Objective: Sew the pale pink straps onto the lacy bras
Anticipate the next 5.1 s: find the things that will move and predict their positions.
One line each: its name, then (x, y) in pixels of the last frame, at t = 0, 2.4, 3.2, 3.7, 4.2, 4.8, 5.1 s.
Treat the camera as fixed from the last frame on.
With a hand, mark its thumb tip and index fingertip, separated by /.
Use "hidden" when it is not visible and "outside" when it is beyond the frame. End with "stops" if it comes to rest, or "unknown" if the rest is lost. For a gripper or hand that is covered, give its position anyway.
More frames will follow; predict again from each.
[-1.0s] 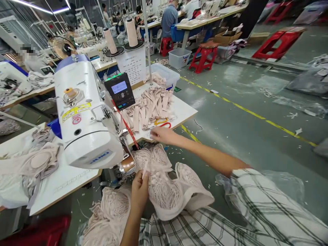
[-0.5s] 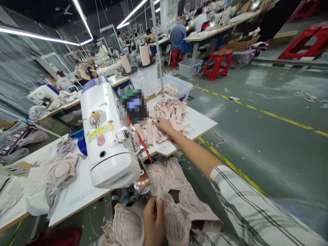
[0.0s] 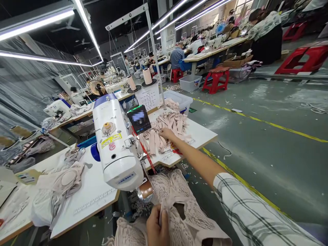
pale pink lacy bra: (187, 226) (157, 212) (162, 207) (160, 207) stops
left hand: (165, 207)/(166, 207) (148, 193)/(151, 191) (146, 198)/(149, 194) (142, 200)/(145, 196) (139, 201)/(141, 196) (141, 198)/(142, 192) (142, 195)/(144, 191)

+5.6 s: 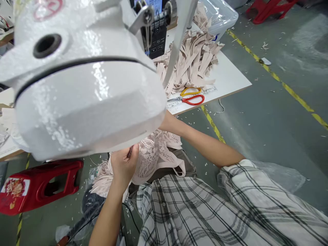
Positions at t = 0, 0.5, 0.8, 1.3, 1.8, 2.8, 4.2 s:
pale pink lacy bra: (154, 157) (154, 156) (154, 156) (153, 156) (150, 155) (147, 172) (166, 159)
pale pink strap: hidden hidden hidden hidden hidden (175, 190) (214, 141)
left hand: (136, 145)/(137, 140) (134, 145)/(136, 140) (131, 145)/(134, 142) (127, 147)/(128, 142) (123, 147)/(123, 144) (129, 168)/(131, 175) (122, 156)/(122, 150)
right hand: (144, 117)/(143, 118) (143, 117)/(141, 117) (142, 118)/(141, 117) (140, 119)/(140, 118) (140, 121)/(139, 120) (164, 202)/(151, 204) (218, 107)/(215, 109)

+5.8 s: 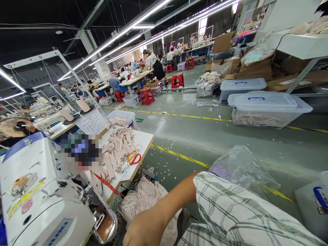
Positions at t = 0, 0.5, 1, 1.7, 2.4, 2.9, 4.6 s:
pale pink lacy bra: hidden hidden outside outside outside outside (124, 228)
pale pink strap: hidden hidden (127, 242) (121, 229) (121, 233) (123, 231) hidden
right hand: outside outside outside (116, 236)/(119, 239) (117, 245)/outside (115, 240)/(116, 243) (110, 217)/(106, 224)

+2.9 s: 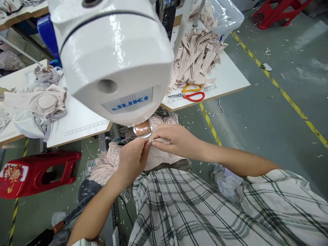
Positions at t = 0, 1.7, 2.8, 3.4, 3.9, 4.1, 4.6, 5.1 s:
pale pink lacy bra: (160, 156) (159, 138) (160, 135) (157, 151) (125, 175) (135, 165) (149, 162) (163, 160)
pale pink strap: (161, 141) hidden hidden (148, 126) (114, 153) (129, 143) (133, 144) (140, 148)
left hand: (148, 142)/(147, 149) (141, 136)/(142, 131) (139, 135)/(142, 130) (144, 144)/(145, 143) (111, 162)/(116, 161) (117, 152)/(117, 154) (132, 150)/(136, 150) (133, 144)/(135, 153)
right hand: (153, 141)/(150, 142) (150, 120)/(142, 121) (150, 118)/(139, 113) (156, 142)/(159, 146) (115, 153)/(114, 154) (126, 149)/(128, 148) (138, 150)/(134, 142) (159, 130)/(150, 129)

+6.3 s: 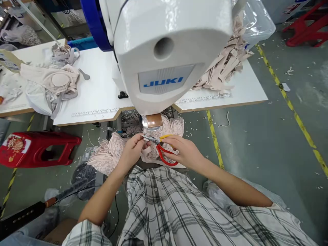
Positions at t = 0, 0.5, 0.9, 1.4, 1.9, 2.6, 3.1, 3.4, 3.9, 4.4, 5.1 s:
pale pink lacy bra: (156, 153) (151, 152) (150, 151) (166, 156) (179, 164) (172, 135) (168, 129) (168, 129) (169, 130) (168, 129) (161, 131)
pale pink strap: (146, 139) (145, 137) (139, 131) (142, 138) (165, 133) (161, 117) hidden hidden hidden hidden hidden
red and yellow handled scissors: (163, 147) (163, 149) (162, 147) (193, 93) (199, 94) stops
left hand: (145, 139)/(150, 142) (145, 135)/(146, 140) (139, 132)/(141, 137) (139, 138)/(142, 135) (161, 140)/(158, 148) (155, 128)/(156, 122) (151, 123)/(151, 118) (151, 123)/(150, 118) (151, 124)/(151, 118) (149, 125)/(149, 121) (140, 125)/(142, 121)
right hand: (165, 152)/(159, 142) (162, 156)/(159, 143) (164, 151)/(159, 143) (195, 94)/(193, 90) (173, 149)/(157, 141) (161, 108)/(164, 108) (157, 102)/(159, 101) (157, 101)/(159, 101) (157, 101)/(158, 102) (157, 101)/(156, 102) (158, 107)/(157, 106)

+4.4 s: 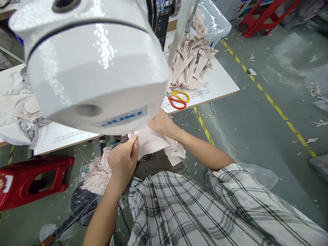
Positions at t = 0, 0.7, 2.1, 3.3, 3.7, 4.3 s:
pale pink lacy bra: (155, 142) (149, 145) (159, 158) hidden (170, 168) (150, 171)
pale pink strap: hidden hidden hidden (181, 65) (187, 51) (156, 146)
left hand: (135, 142)/(135, 136) (126, 143)/(128, 138) (112, 151)/(111, 151) unknown
right hand: (138, 117)/(138, 116) (141, 121)/(140, 120) (182, 146)/(180, 140) (175, 63)/(179, 60) (183, 46)/(182, 49) (154, 157)/(149, 158)

